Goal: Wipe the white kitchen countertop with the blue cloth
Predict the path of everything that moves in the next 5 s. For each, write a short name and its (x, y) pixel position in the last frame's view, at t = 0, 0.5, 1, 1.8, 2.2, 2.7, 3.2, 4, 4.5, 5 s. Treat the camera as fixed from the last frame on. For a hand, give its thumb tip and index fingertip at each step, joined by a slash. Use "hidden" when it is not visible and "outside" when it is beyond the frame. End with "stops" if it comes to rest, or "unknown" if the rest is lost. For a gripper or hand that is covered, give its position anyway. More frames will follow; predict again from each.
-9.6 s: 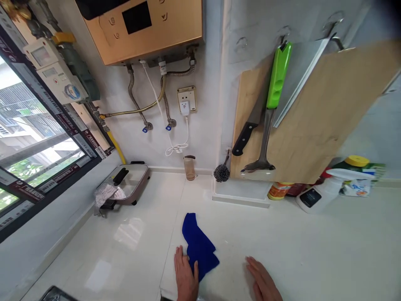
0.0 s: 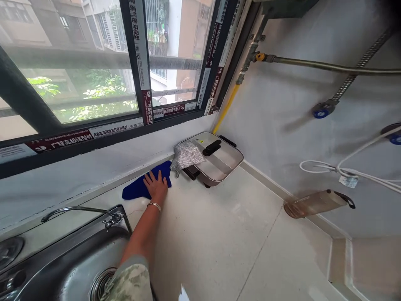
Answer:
blue cloth: (148, 182) (155, 179) (178, 215) outside outside outside outside outside (191, 240) (193, 202)
left hand: (163, 178)/(159, 171) (172, 178)/(167, 169) (194, 220)/(189, 205) outside outside outside/(230, 297) outside outside/(202, 300) (202, 245)/(200, 227) (205, 205)/(201, 192)

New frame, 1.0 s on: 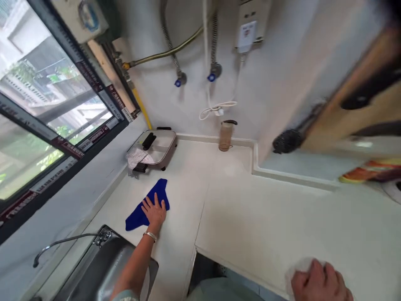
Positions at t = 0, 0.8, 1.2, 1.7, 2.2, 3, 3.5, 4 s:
blue cloth: (148, 206) (234, 231) (249, 248) (186, 236) outside (173, 257) (160, 215) (155, 190)
left hand: (162, 201)/(155, 194) (250, 245)/(250, 225) (258, 269)/(263, 247) (195, 245)/(194, 228) outside (178, 259)/(179, 242) (169, 212)/(165, 202) (164, 186)/(159, 180)

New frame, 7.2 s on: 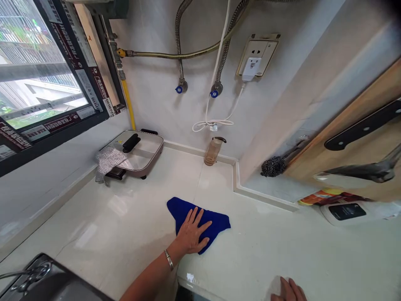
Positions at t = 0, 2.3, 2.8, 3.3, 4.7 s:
blue cloth: (198, 222) (179, 165) (190, 192) (207, 222) (214, 183)
left hand: (207, 241)/(211, 222) (190, 169)/(190, 161) (203, 198)/(203, 186) (220, 236)/(223, 219) (228, 179)/(228, 171)

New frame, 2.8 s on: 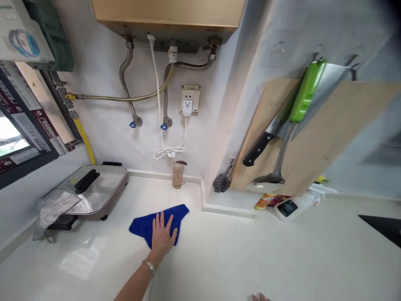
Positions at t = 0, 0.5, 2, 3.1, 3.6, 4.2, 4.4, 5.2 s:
blue cloth: (160, 226) (179, 257) (185, 209) (185, 231) (209, 272) (222, 291) (221, 292) outside
left hand: (173, 229)/(172, 215) (193, 272)/(194, 249) (197, 201)/(195, 193) (201, 227)/(200, 214) (232, 287)/(238, 265) (216, 282)/(224, 268) (183, 251)/(185, 239) (180, 248)/(178, 234)

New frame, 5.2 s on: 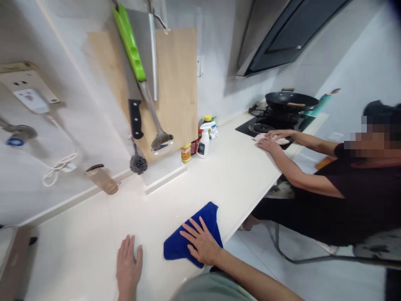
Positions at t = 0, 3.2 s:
blue cloth: (195, 236) (218, 185)
left hand: (138, 248)/(133, 237) (142, 273)/(128, 269)
right hand: (191, 247)/(180, 233) (205, 188)/(205, 175)

